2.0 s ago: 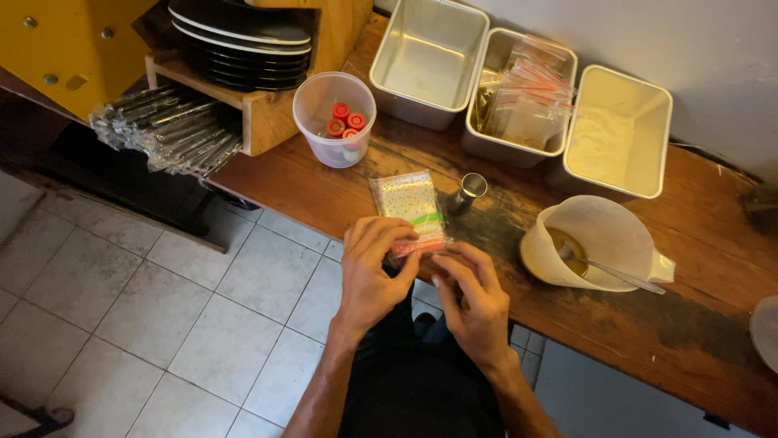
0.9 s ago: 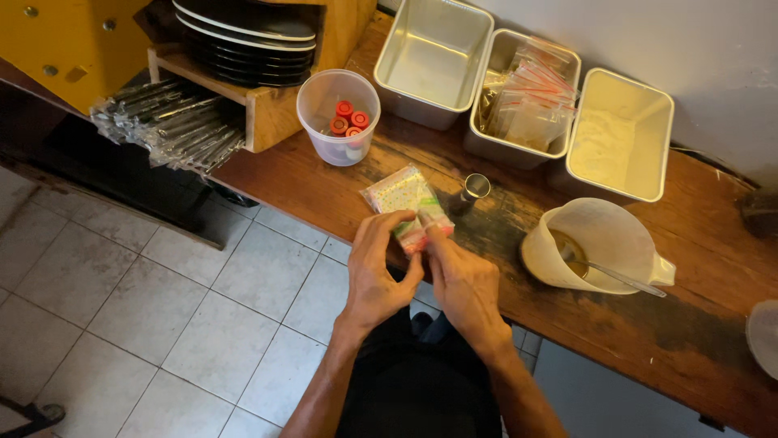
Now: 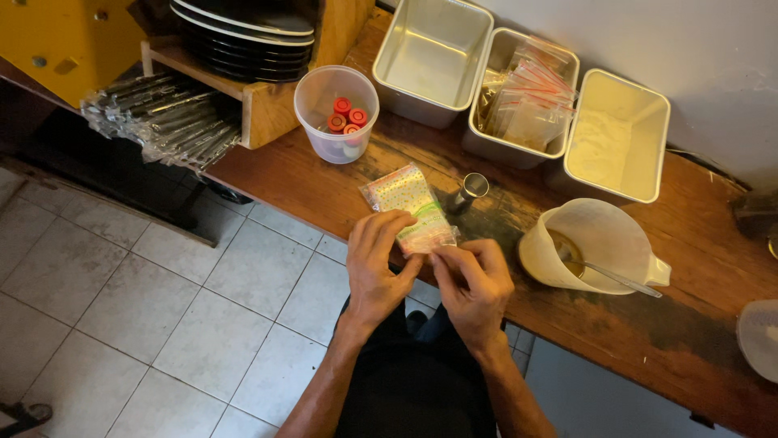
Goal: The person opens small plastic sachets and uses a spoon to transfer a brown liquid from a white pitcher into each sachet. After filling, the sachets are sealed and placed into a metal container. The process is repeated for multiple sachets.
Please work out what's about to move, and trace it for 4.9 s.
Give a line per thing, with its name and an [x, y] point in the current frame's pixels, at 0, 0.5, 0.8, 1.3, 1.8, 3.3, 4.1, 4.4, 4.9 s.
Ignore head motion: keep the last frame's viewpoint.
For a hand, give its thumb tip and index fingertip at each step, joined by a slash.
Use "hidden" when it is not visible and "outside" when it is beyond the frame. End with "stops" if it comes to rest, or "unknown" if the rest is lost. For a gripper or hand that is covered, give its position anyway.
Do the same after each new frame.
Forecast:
small clear plastic sachet: hidden [437, 255] [453, 292] [448, 332] [458, 329] [453, 326] [451, 368] [457, 355] [456, 326]
left hand: [422, 248]/[415, 220] [403, 240]/[412, 218] [413, 270]/[425, 225] [454, 307]/[456, 298] [465, 307]/[465, 288] [476, 306]/[475, 303] [476, 356]/[482, 306] [474, 385]/[481, 319] [466, 373]/[487, 303]
right hand: [436, 251]/[440, 248] [453, 274]/[452, 262] [490, 301]/[499, 291] [457, 314]/[497, 315] [478, 314]/[491, 296] [474, 337]/[481, 333] [471, 367]/[464, 347] [480, 347]/[464, 337] [479, 334]/[473, 321]

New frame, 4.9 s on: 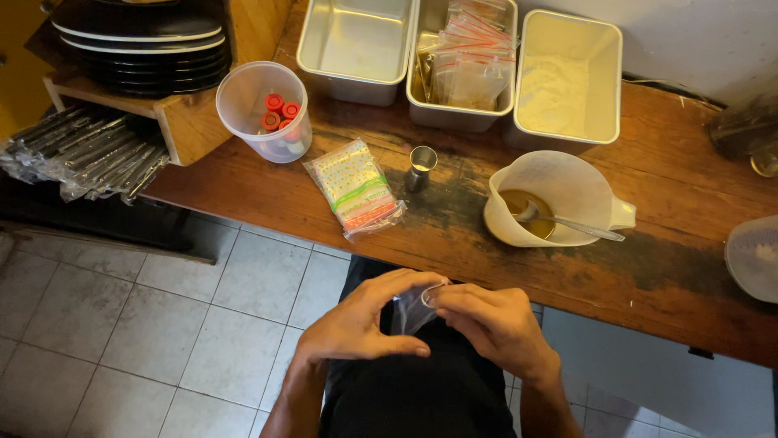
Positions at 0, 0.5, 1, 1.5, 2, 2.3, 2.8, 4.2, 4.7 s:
small clear plastic sachet: [416, 309] [416, 294] [416, 290] [459, 247] [524, 249] [529, 285] [536, 311] [520, 230] [507, 224]
metal spoon: [569, 224] [569, 224] [569, 224] [569, 224] [563, 230] [566, 253] [569, 285] [595, 239] [599, 236]
white plastic pitcher: [554, 201] [554, 201] [554, 201] [554, 201] [554, 201] [559, 234] [559, 249] [572, 190] [572, 190]
left hand: [429, 355]/[443, 280] [440, 325]/[447, 261] [443, 326]/[443, 266] [476, 268]/[478, 217] [545, 265]/[547, 232] [548, 299]/[547, 265] [557, 323]/[555, 287] [539, 251]/[537, 199] [533, 246]/[524, 196]
right hand: [441, 313]/[433, 300] [443, 315]/[438, 312] [447, 314]/[442, 310] [640, 242]/[672, 229] [592, 244]/[597, 235] [606, 271]/[604, 260] [595, 298]/[590, 285] [649, 257]/[629, 246] [663, 254]/[638, 243]

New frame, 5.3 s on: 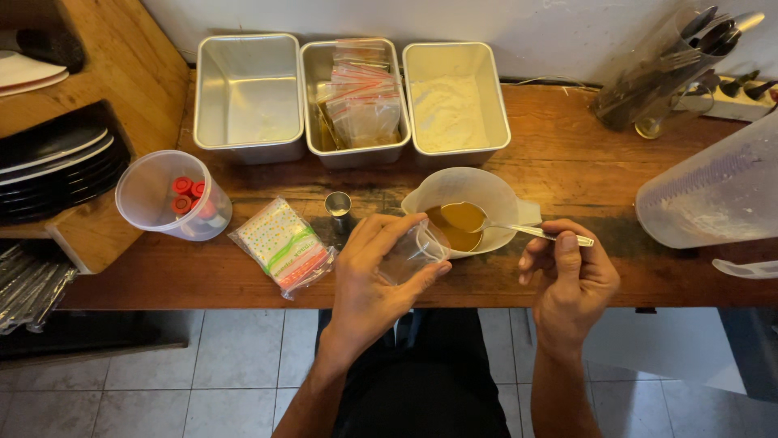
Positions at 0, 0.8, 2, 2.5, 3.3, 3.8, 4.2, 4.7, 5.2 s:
small clear plastic sachet: [413, 251] [419, 249] [432, 224] [434, 227] [431, 229] [422, 239] [412, 242] [404, 248] [413, 247]
metal spoon: [518, 229] [526, 223] [541, 213] [531, 214] [498, 216] [480, 225] [444, 247] [426, 262] [489, 238]
left hand: [447, 264]/[424, 214] [453, 263]/[431, 213] [463, 243]/[441, 192] [464, 248]/[443, 194] [461, 251]/[441, 198] [455, 256]/[437, 207] [446, 263]/[424, 209] [426, 265]/[408, 216] [446, 267]/[419, 215]
right hand: [566, 233]/[546, 225] [583, 226]/[560, 220] [607, 207]/[580, 209] [595, 206]/[567, 208] [551, 205]/[528, 206] [525, 212]/[503, 214] [464, 245]/[453, 244] [428, 283]/[410, 275] [532, 228]/[511, 226]

